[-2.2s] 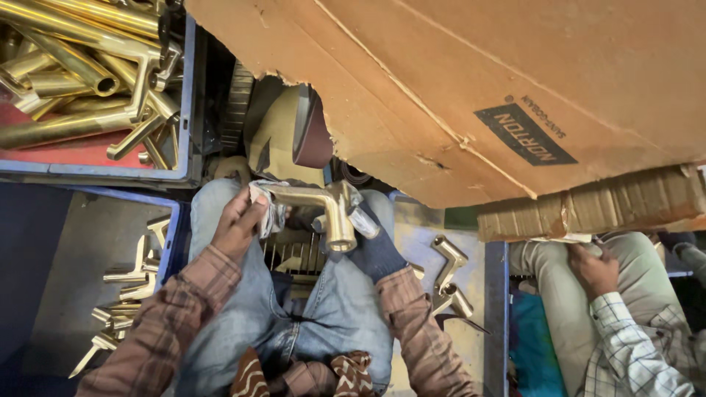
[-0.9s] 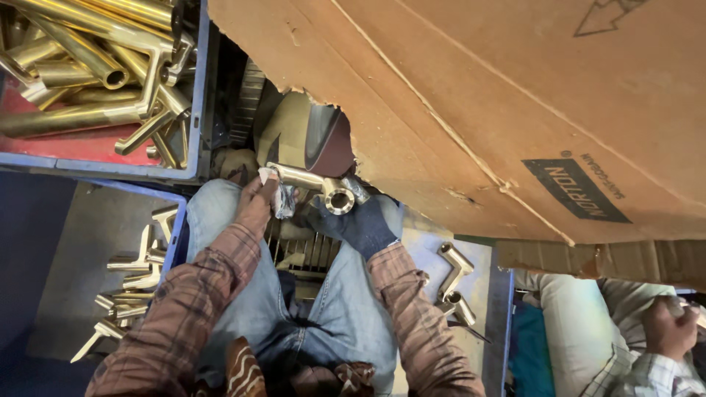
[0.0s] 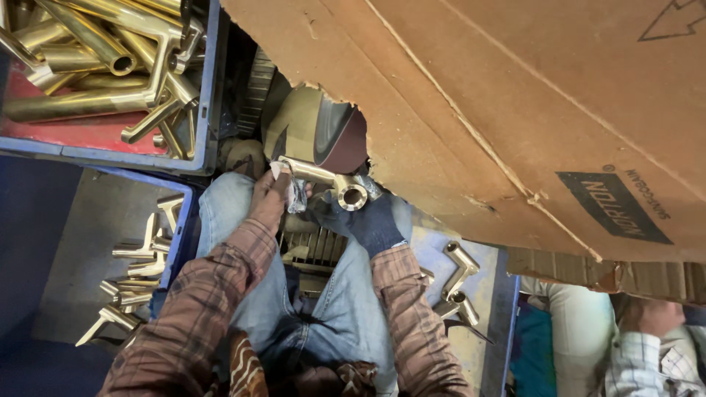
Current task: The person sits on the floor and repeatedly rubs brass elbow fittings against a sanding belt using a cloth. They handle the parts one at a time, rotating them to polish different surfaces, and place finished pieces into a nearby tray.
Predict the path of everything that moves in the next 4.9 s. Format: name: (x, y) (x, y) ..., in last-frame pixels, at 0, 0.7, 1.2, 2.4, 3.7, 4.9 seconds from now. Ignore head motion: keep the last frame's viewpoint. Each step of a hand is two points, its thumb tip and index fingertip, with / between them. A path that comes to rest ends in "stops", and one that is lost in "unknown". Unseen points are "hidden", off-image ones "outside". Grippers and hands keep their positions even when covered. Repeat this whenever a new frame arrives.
brass elbow fitting: (329, 180) (341, 184) (348, 188) (354, 253) (330, 185) (337, 186)
small grey-white cloth: (292, 190) (304, 193) (313, 196) (309, 252) (287, 196) (301, 194)
left hand: (286, 169)/(297, 171) (302, 172)/(310, 173) (310, 176)/(318, 175) (305, 240)/(320, 225) (283, 179)/(293, 181) (297, 173)/(306, 175)
right hand: (368, 178)/(348, 173) (388, 186)/(365, 178) (395, 188)/(373, 183) outside (348, 213)/(353, 190) (354, 212)/(355, 189)

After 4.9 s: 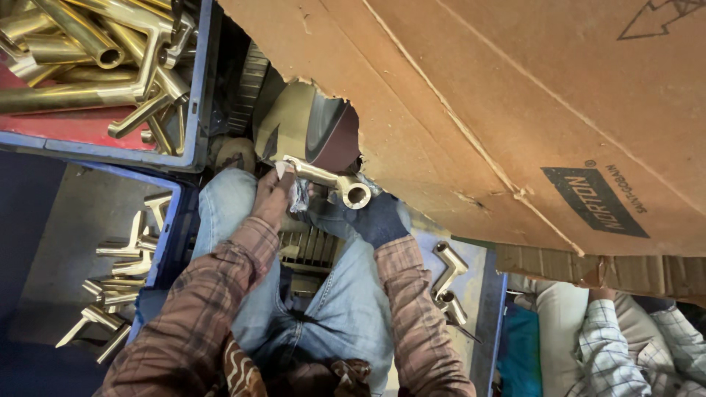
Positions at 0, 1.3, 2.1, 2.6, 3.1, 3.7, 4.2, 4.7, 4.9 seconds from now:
brass elbow fitting: (331, 181) (357, 259) (359, 208) (353, 185) (326, 178) (348, 181) (341, 208) (323, 188) (323, 183)
small grey-white cloth: (296, 190) (311, 247) (308, 212) (315, 192) (288, 186) (310, 187) (292, 220) (281, 202) (284, 195)
left hand: (292, 169)/(300, 170) (305, 237)/(322, 228) (304, 200)/(319, 190) (311, 178)/(318, 183) (283, 171)/(290, 173) (306, 174)/(312, 179) (285, 209)/(298, 197) (286, 200)/(288, 191) (289, 192)/(292, 184)
right hand: (347, 207)/(348, 185) (362, 299)/(384, 253) (363, 231)/(379, 204) (362, 211)/(386, 207) (329, 192)/(346, 179) (350, 198)/(366, 190) (338, 228)/(365, 200) (323, 202)/(348, 175) (322, 195)/(348, 181)

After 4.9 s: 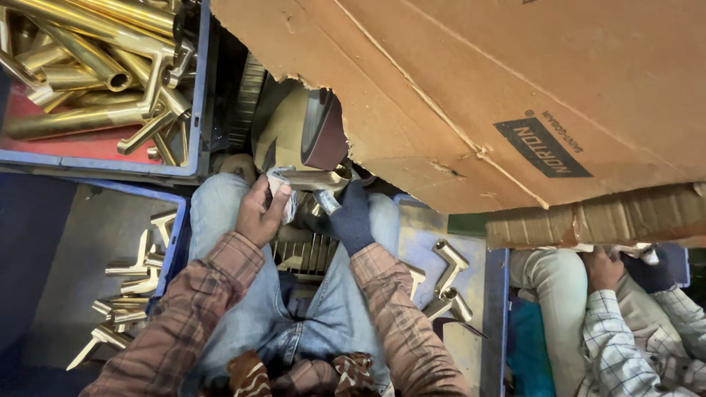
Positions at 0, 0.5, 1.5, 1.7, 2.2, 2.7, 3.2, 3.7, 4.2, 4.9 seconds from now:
brass elbow fitting: (319, 181) (323, 175) (326, 176) (330, 181) (325, 252) (346, 242) (354, 207) (353, 198) (351, 190) (347, 184)
small grey-white cloth: (282, 193) (285, 185) (294, 179) (301, 188) (275, 265) (296, 262) (315, 218) (315, 206) (321, 202) (319, 194)
left hand: (287, 189)/(289, 183) (280, 169)/(290, 171) (286, 154)/(298, 165) (296, 160)/(311, 168) (275, 257)/(289, 243) (285, 246)/(307, 234) (315, 215)/(319, 189) (312, 202)/(320, 194) (314, 192)/(322, 189) (313, 177)/(319, 181)
right hand: (319, 194)/(343, 180) (318, 190)/(340, 182) (325, 182)/(336, 192) (331, 215)/(359, 180) (330, 269)/(359, 237) (344, 264)/(365, 228) (358, 228)/(368, 206) (355, 220)/(371, 202) (356, 211)/(381, 207) (365, 207)/(375, 198)

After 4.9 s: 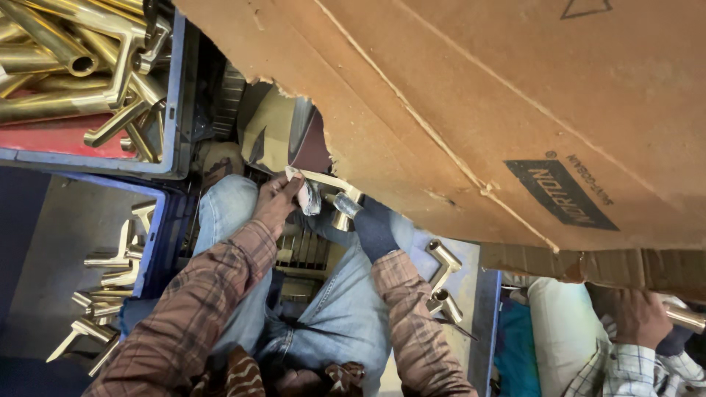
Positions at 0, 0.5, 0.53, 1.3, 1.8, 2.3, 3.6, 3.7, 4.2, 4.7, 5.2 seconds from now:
brass elbow fitting: (336, 184) (339, 187) (339, 187) (327, 185) (334, 182) (332, 180) (319, 178) (322, 180) (310, 178) (316, 177) (313, 253)
small grey-white cloth: (307, 194) (308, 198) (308, 197) (300, 196) (303, 195) (297, 193) (288, 189) (288, 192) (278, 189) (282, 187) (276, 256)
left hand: (301, 177)/(307, 181) (300, 183)/(306, 187) (300, 184)/(306, 189) (295, 178)/(302, 185) (294, 178)/(301, 178) (288, 180)/(297, 179) (278, 172)/(285, 174) (276, 179)/(284, 176) (269, 174)/(276, 178) (272, 170)/(280, 173) (263, 247)/(279, 228)
right hand: (355, 209)/(366, 200) (347, 210)/(369, 198) (348, 209)/(371, 194) (353, 213)/(353, 207) (339, 206)/(361, 183) (336, 201)/(350, 183) (324, 193)/(338, 177) (325, 197)/(340, 179) (312, 217)/(325, 196) (314, 216)/(328, 191) (545, 242)/(558, 237)

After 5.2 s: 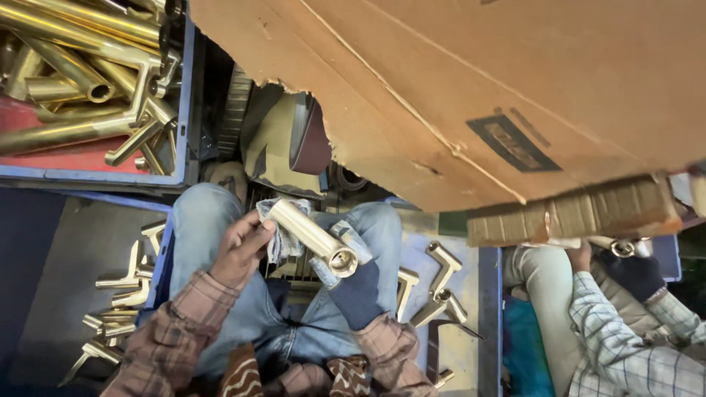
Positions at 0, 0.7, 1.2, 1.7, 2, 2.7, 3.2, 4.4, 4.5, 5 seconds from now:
brass elbow fitting: (316, 238) (315, 281) (294, 350) (340, 269) (339, 236) (332, 186) stops
small grey-white cloth: (280, 236) (282, 273) (320, 345) (283, 254) (301, 226) (308, 203) stops
left hand: (268, 227)/(282, 212) (282, 265)/(297, 252) (330, 360)/(342, 347) (272, 251)/(288, 235) (299, 236)/(310, 215) (311, 200)/(315, 193) (314, 194)/(316, 190) (313, 189)/(317, 192) stops
right hand: (536, 220)/(548, 214) (558, 237)/(567, 246) (622, 259)/(633, 263) (662, 272)/(674, 276) (352, 242)/(359, 216) (357, 206)/(355, 192) (377, 170)/(366, 160) (391, 161)/(378, 150) (391, 159)/(379, 148) (396, 148)/(381, 138)

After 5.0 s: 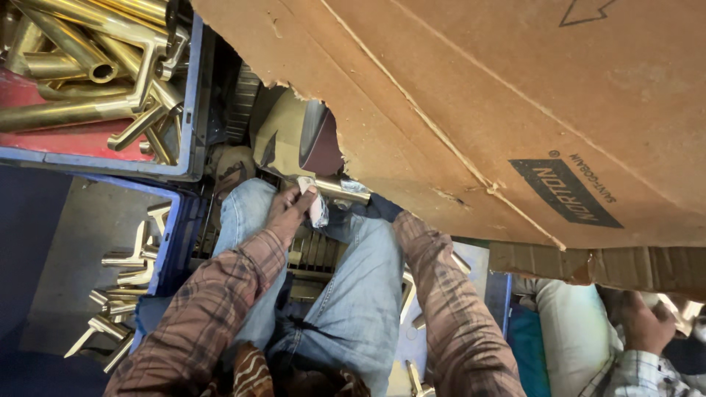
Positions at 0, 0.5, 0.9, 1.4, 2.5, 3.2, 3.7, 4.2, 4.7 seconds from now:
brass elbow fitting: (340, 191) (341, 185) (330, 238) (376, 307) (314, 311) (311, 257) (308, 217) (310, 212) (307, 210)
small grey-white cloth: (314, 203) (314, 202) (295, 256) (317, 290) (310, 302) (294, 251) (300, 208) (301, 197) (297, 195)
left hand: (313, 191)/(318, 195) (314, 191)/(317, 194) (296, 250)/(304, 238) (316, 316)/(331, 271) (322, 316)/(327, 297) (310, 257)/(305, 236) (308, 207)/(314, 200) (309, 197)/(311, 191) (307, 194)/(310, 189)
right hand: (408, 154)/(392, 141) (493, 175)/(472, 161) (659, 279)/(624, 259) (601, 303)/(566, 277) (522, 325)/(506, 308) (616, 275)/(583, 266) (609, 266)/(574, 260) (427, 242)/(431, 229) (294, 242)/(308, 226)

